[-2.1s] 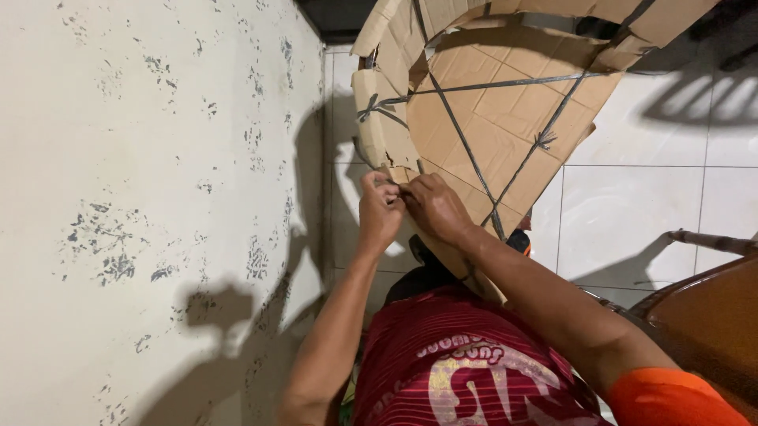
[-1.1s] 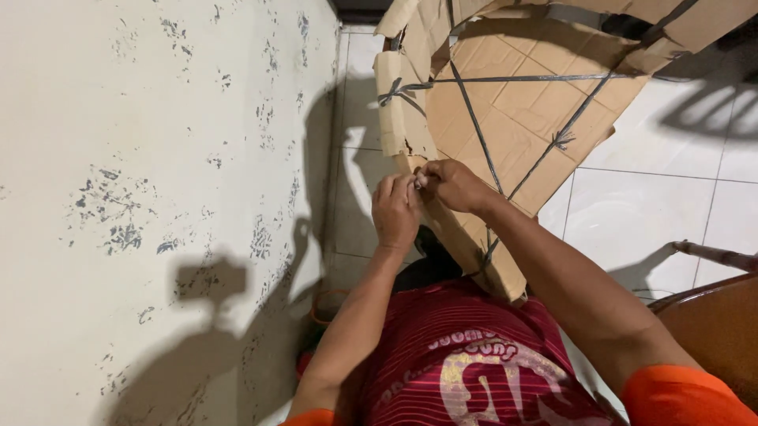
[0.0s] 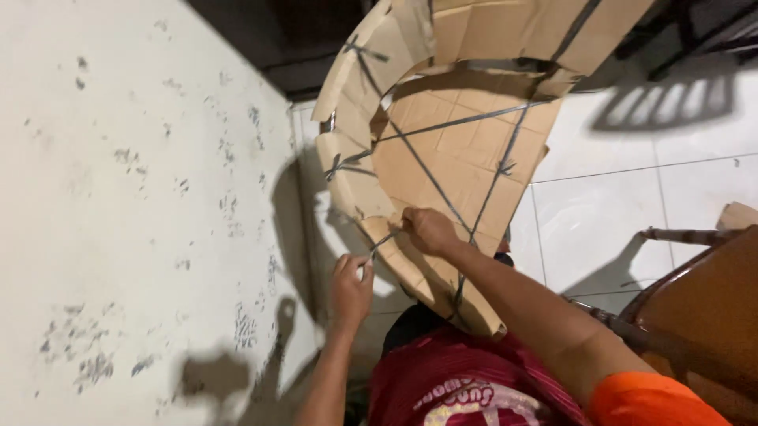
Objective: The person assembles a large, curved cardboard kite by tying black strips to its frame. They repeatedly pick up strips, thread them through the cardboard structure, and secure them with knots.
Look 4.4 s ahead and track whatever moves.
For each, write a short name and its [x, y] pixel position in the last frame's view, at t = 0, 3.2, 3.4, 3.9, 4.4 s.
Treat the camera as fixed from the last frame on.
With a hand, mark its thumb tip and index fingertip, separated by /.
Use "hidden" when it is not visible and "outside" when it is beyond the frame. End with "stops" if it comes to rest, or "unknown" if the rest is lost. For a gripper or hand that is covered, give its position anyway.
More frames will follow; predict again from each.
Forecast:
curved cardboard structure: [444, 160] [466, 98] [465, 127] stops
black plastic tie strip: [381, 243] hidden hidden hidden [399, 233]
left hand: [368, 262]/[368, 265] [592, 143]/[583, 132] [678, 63]/[652, 68] outside outside
right hand: [402, 228]/[405, 227] outside outside outside outside

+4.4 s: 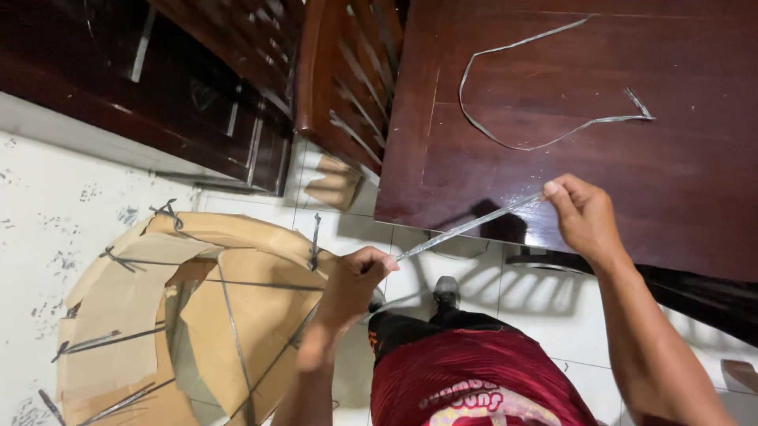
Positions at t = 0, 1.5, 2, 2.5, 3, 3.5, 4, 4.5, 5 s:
curved cardboard structure: [201, 325] [201, 325] [201, 325] [201, 325] [201, 325] [201, 325] [201, 325] [201, 322] [212, 309]
black plastic tie strip: [468, 226] [265, 254] [239, 271] [289, 284] [297, 337] [256, 362] [258, 323] [252, 314] [296, 246]
left hand: [394, 261]/[397, 271] [160, 327]/[198, 327] [59, 310]/[66, 318] [115, 330]/[131, 330] [286, 352]/[292, 337] [251, 368]/[252, 370] [234, 361]/[234, 357] [243, 333]/[250, 336] [291, 283]/[293, 285]
right hand: [546, 191]/[540, 199] [358, 224]/[361, 224] [416, 234]/[425, 252] [452, 247]/[456, 266] [307, 329]/[315, 343] [260, 358]/[264, 359] [275, 285]/[283, 283] [287, 226]/[288, 229] [289, 226]/[292, 230]

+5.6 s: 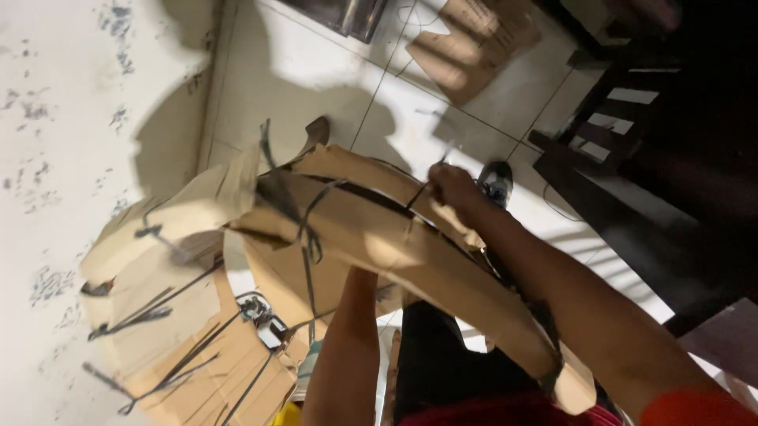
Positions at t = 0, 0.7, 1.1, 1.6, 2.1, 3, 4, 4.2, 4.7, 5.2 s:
black plastic tie strip: [418, 195] [389, 289] [391, 305] [398, 303] [409, 279] [411, 289] [403, 283] [403, 288] [404, 277] [407, 266]
left hand: [384, 240]/[388, 248] [376, 319]/[373, 321] [392, 325]/[398, 329] [374, 311]/[390, 303] [396, 297]/[395, 294] [415, 300]/[422, 303] [412, 268]/[419, 263] [404, 268]/[414, 261] [385, 263]/[398, 264] [390, 268]/[395, 265]
right hand: [434, 172]/[431, 182] [422, 299]/[426, 307] [401, 316]/[404, 329] [399, 308]/[394, 324] [443, 267]/[437, 276] [410, 286]/[430, 282] [419, 363]/[419, 325] [410, 370]/[419, 330] [415, 298]/[415, 284] [430, 280]/[437, 281]

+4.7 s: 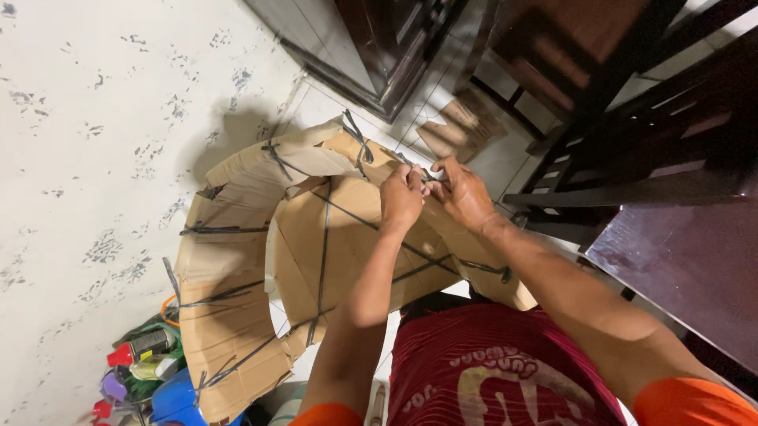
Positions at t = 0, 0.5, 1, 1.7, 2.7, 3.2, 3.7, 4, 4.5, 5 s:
black plastic tie strip: [426, 178] [427, 178] [430, 193] [425, 190] [423, 191] [434, 187] [431, 179] [435, 180] [433, 178] [428, 174]
left hand: [415, 169]/[422, 178] [420, 165]/[420, 177] [439, 203]/[425, 195] [427, 201]/[422, 203] [419, 200]/[423, 207] [423, 193]/[427, 199] [431, 189]/[432, 185] [434, 189]/[435, 187] [432, 181]/[432, 185] [431, 174]/[433, 181]
right hand: [432, 188]/[434, 174] [440, 196]/[444, 198] [431, 190]/[429, 190] [428, 188]/[429, 190] [429, 186]/[427, 186] [445, 175]/[443, 178] [438, 176]/[440, 181] [441, 174]/[434, 180] [452, 182]/[451, 181] [426, 187]/[428, 182]

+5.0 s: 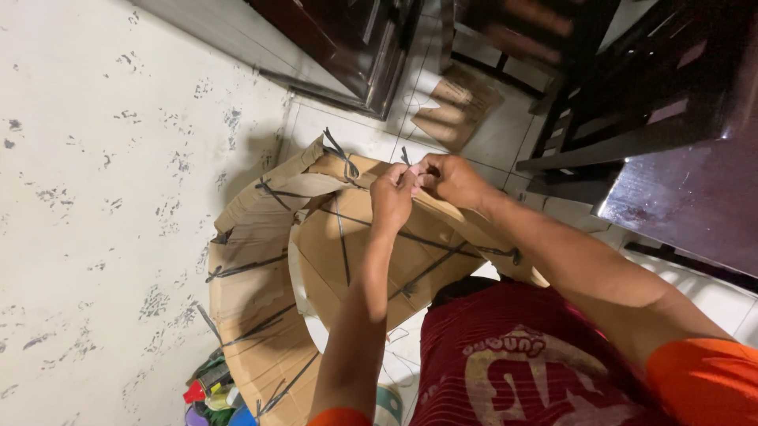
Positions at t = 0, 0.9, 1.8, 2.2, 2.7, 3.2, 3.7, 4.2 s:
black plastic tie strip: [413, 170] [418, 185] [417, 190] [419, 181] [418, 186] [426, 178] [426, 166] [419, 171]
left hand: [416, 170]/[420, 177] [399, 196]/[384, 185] [405, 199]/[393, 195] [411, 190]/[403, 191] [418, 198]/[419, 204] [415, 194]/[421, 192] [425, 179]/[424, 171] [421, 177]/[423, 173]
right hand: [414, 185]/[415, 179] [430, 158]/[427, 168] [439, 147]/[430, 156] [438, 144]/[434, 152] [428, 143]/[428, 151] [451, 152]/[448, 156] [439, 150]/[440, 158] [424, 174]/[416, 172]

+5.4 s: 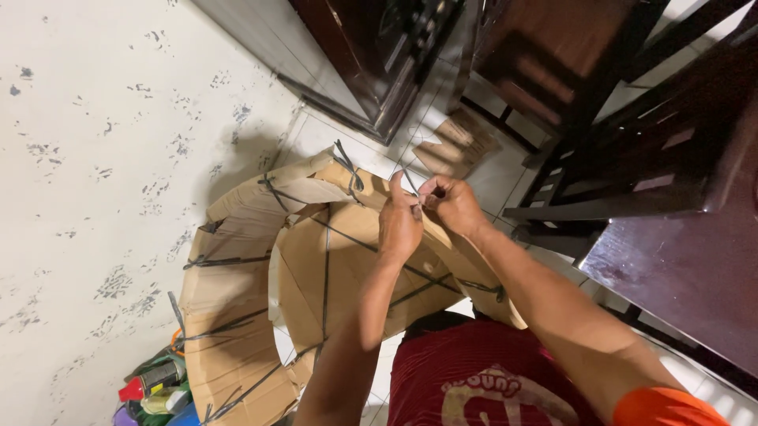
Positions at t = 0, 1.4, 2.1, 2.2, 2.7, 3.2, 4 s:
left hand: [416, 211]/[400, 174] [419, 208]/[417, 200] [419, 207]/[417, 203] [419, 206]/[417, 204] [416, 211]/[416, 211] [412, 217]/[411, 219] [411, 315]/[406, 318]
right hand: [423, 199]/[421, 193] [419, 205]/[419, 209] [422, 202]/[420, 204] [422, 202]/[421, 204] [424, 201]/[424, 203] [426, 201]/[430, 202] [476, 270]/[483, 235]

